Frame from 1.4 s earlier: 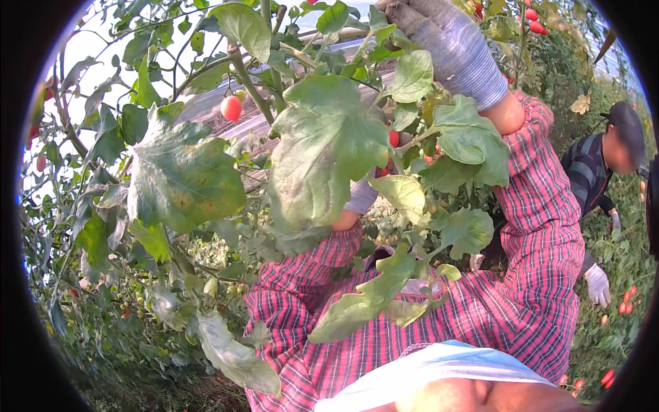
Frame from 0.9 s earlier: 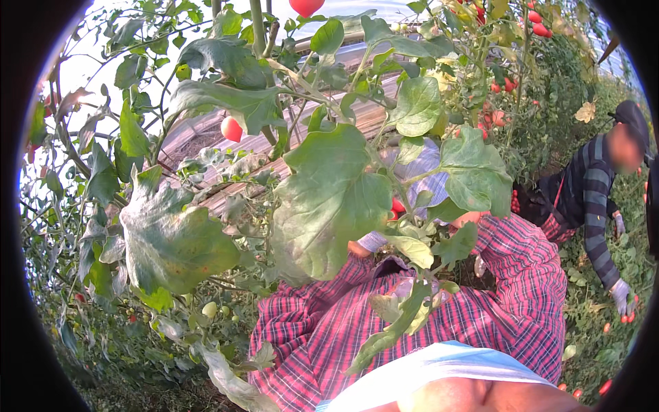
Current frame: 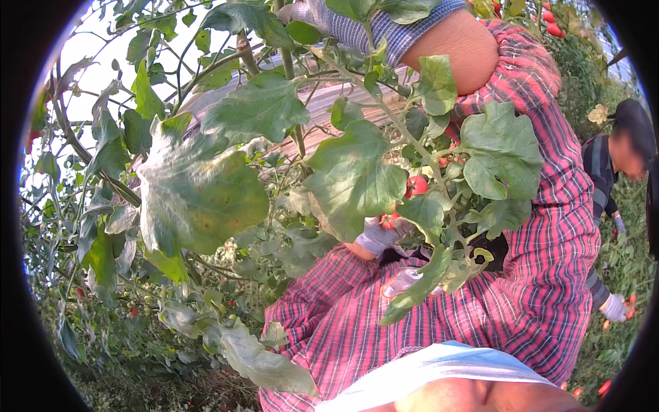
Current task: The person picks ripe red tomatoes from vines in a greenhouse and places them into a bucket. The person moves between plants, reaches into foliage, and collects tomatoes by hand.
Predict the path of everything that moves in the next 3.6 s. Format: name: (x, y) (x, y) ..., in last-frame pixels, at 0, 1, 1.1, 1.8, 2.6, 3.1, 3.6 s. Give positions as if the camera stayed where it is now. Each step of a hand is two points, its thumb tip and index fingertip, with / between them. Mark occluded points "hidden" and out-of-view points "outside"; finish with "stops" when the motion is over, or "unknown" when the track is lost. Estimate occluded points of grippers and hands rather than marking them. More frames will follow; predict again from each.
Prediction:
handful of red tomatoes: (410, 193) hidden hidden (416, 208) (435, 292) (447, 289) hidden
pair of red tomatoes: hidden hidden hidden (457, 229) (436, 309) (440, 302) hidden
left hand: (387, 198)/(403, 191) (380, 197)/(400, 196) (379, 196)/(400, 195) (407, 186)/(421, 199) (446, 291)/(443, 295) (445, 286)/(440, 280) (405, 254)/(406, 255)
right hand: outside outside outside (454, 212)/(433, 198) (448, 298)/(438, 294) (459, 301)/(446, 308) (426, 301)/(424, 302)

